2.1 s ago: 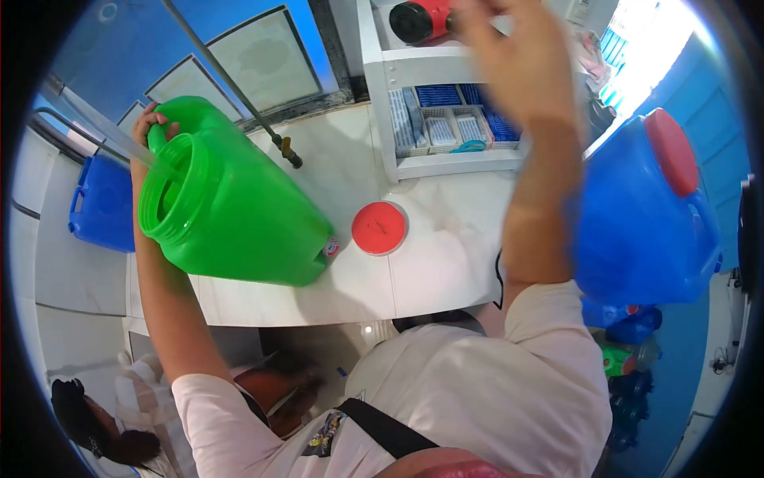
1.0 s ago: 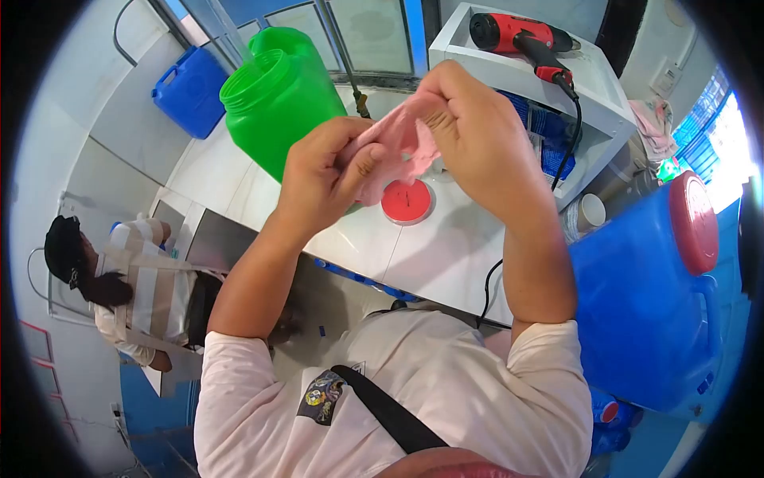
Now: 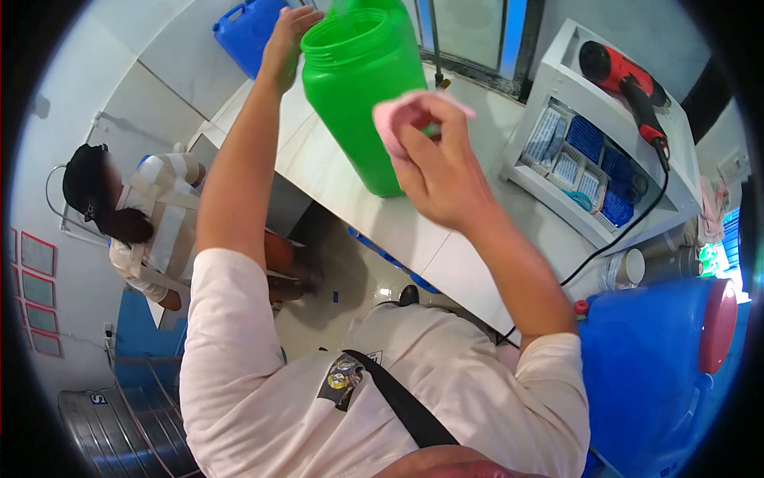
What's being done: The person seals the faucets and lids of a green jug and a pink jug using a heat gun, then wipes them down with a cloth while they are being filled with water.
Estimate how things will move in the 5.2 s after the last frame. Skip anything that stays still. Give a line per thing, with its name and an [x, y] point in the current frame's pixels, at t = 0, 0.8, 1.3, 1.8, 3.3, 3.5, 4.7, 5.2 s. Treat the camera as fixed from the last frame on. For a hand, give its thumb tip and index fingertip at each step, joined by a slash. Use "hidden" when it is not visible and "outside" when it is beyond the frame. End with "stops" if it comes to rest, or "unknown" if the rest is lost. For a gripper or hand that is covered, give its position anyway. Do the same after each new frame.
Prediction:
pink cloth: [403, 117] [338, 88] [345, 85] [384, 90] [426, 37] [439, 68] [429, 169] [410, 197]
left hand: [282, 8]/[307, 9] [299, 18]/[341, 21] [293, 16]/[340, 16] [288, 21]/[326, 26] [291, 19]/[334, 24] [293, 19]/[335, 25] [296, 20]/[335, 22] [397, 206]/[389, 125]
right hand: [406, 158]/[386, 128] [323, 135]/[307, 119] [330, 130]/[309, 114] [409, 42]/[376, 40] [401, 5]/outside [411, 45]/[406, 40] [416, 138]/[428, 113] [405, 164]/[398, 161]

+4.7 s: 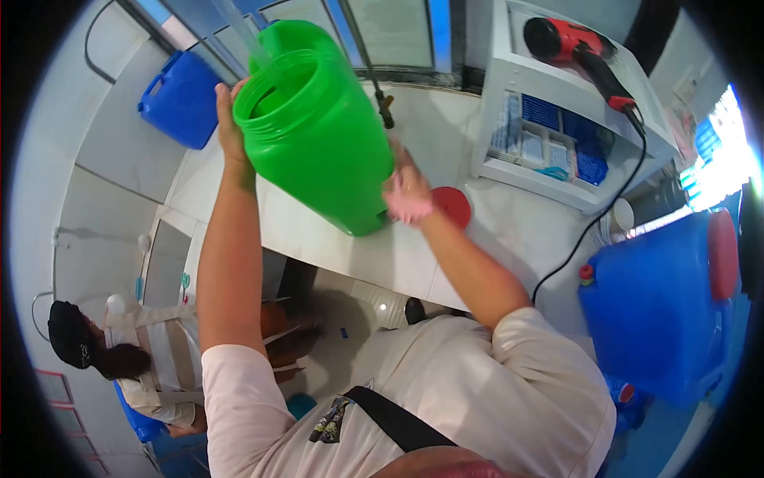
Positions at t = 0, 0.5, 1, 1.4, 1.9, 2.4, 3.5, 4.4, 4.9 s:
pink cloth: [405, 200] [415, 261] [351, 293] [261, 234] [255, 150] [241, 132] [261, 115] [359, 258] [420, 256]
left hand: [219, 86]/[261, 75] [401, 269]/[366, 188] [334, 263]/[344, 241] [286, 232]/[277, 211] [283, 150]/[292, 149] [255, 123]/[275, 115] [273, 85]/[284, 80] [306, 282]/[337, 253] [394, 250]/[377, 228]
right hand: [382, 172]/[386, 142] [402, 231]/[390, 226] [333, 253]/[322, 236] [365, 111]/[376, 86] [356, 125]/[362, 77] [352, 125]/[359, 76] [363, 127]/[359, 79] [381, 228]/[379, 224] [440, 237]/[444, 213]

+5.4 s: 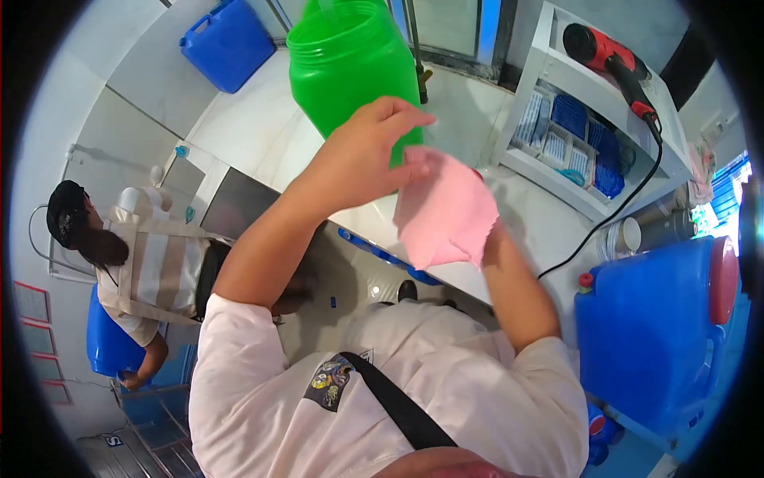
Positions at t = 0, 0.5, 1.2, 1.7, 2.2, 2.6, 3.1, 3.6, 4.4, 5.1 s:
pink cloth: [444, 209] [382, 49] [409, 32] [406, 31] [403, 31] [372, 45] [386, 171] [382, 180] [426, 151] [397, 104]
left hand: [418, 159]/[423, 131] [288, 58]/[291, 37] [289, 62]/[301, 46] [283, 66]/[304, 49] [285, 60]/[300, 43] [272, 62]/[299, 39] [270, 42]/[310, 34] [282, 44]/[305, 36] stops
right hand: [448, 159]/[421, 166] [378, 65]/[391, 24] [405, 28]/[401, 15] [403, 61]/[397, 61] [394, 2]/[380, 4] [343, 71]/[370, 24] [369, 188]/[351, 177] [388, 178]/[365, 171] [427, 123]/[412, 123] [398, 70]/[396, 53]

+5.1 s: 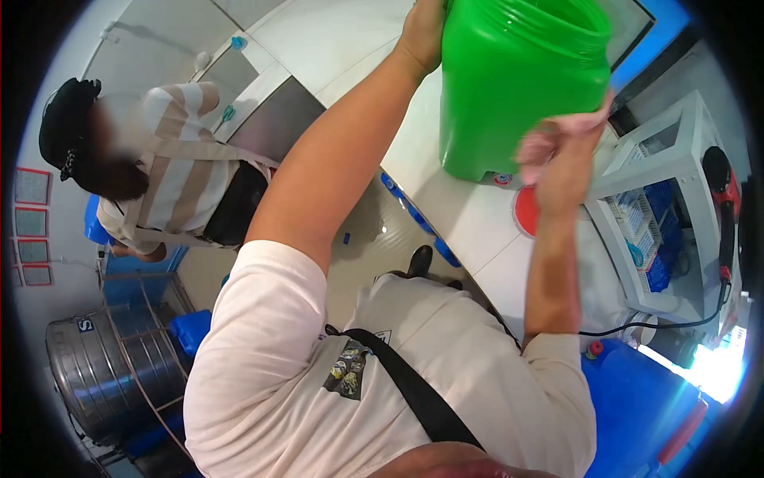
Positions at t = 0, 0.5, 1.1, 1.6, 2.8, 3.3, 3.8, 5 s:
pink cloth: [559, 134] [520, 112] [551, 74] [531, 115] [446, 85] [456, 153] [449, 59] [446, 104]
left hand: outside outside [509, 212]/[500, 108] [562, 196]/[500, 84] [438, 32]/[441, 21] [442, 128]/[435, 103] [438, 13]/[449, 6] [471, 103]/[428, 54]
right hand: [587, 104]/[583, 73] [491, 150]/[477, 112] [484, 125]/[487, 83] [526, 163]/[566, 137] [514, 130]/[596, 107] [515, 132]/[595, 111] [516, 131]/[593, 107] [520, 126]/[595, 101]

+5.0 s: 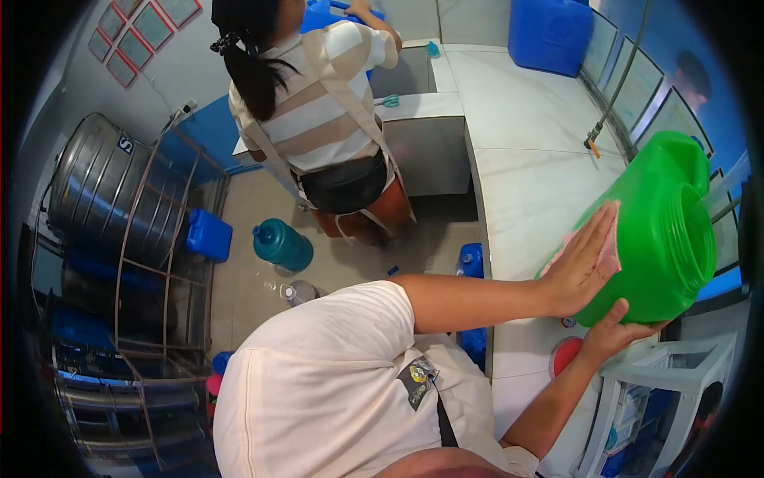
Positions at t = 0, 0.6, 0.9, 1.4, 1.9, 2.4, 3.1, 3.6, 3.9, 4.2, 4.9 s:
pink cloth: [597, 249] [659, 224] [594, 225] [577, 258] [641, 142] [633, 246] [550, 420] [572, 415] [573, 434] [560, 440] [579, 412]
round red lid: [567, 357] [567, 357] [567, 357] [567, 357] [567, 357] [567, 357] [567, 357] [567, 357] [567, 357] [572, 360] [571, 384]
left hand: [614, 261]/[608, 204] [669, 242]/[663, 169] [651, 164]/[657, 162] [604, 216]/[612, 193] [673, 116]/[679, 136] [595, 209]/[599, 214] [527, 450]/[572, 439] [593, 372]/[584, 421] [559, 422]/[587, 388] [545, 398]/[586, 360] [560, 413]/[588, 380]

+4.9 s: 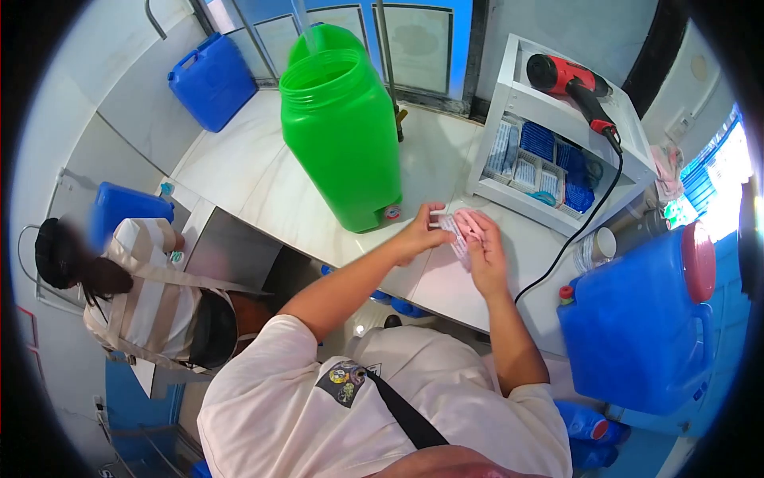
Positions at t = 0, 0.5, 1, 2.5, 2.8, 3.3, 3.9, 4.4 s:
pink cloth: [466, 227] [421, 223] [450, 196] [459, 145] [447, 159] [404, 196] [437, 198] [393, 229]
round red lid: [451, 227] [429, 239] [425, 202] [442, 191] [429, 182] [434, 168] [429, 217] [435, 194]
left hand: [456, 246]/[448, 210] [398, 206]/[440, 204] [382, 170]/[431, 162] [395, 142]/[447, 127] [379, 143]/[424, 124] [382, 142]/[428, 124] [386, 184]/[431, 159] [388, 183]/[434, 160]
right hand: [467, 237]/[470, 217] [431, 236]/[426, 214] [464, 220]/[452, 198] [465, 179]/[455, 148] [450, 184]/[439, 159] [414, 216]/[400, 202] [436, 215]/[426, 203] [408, 242]/[394, 228]

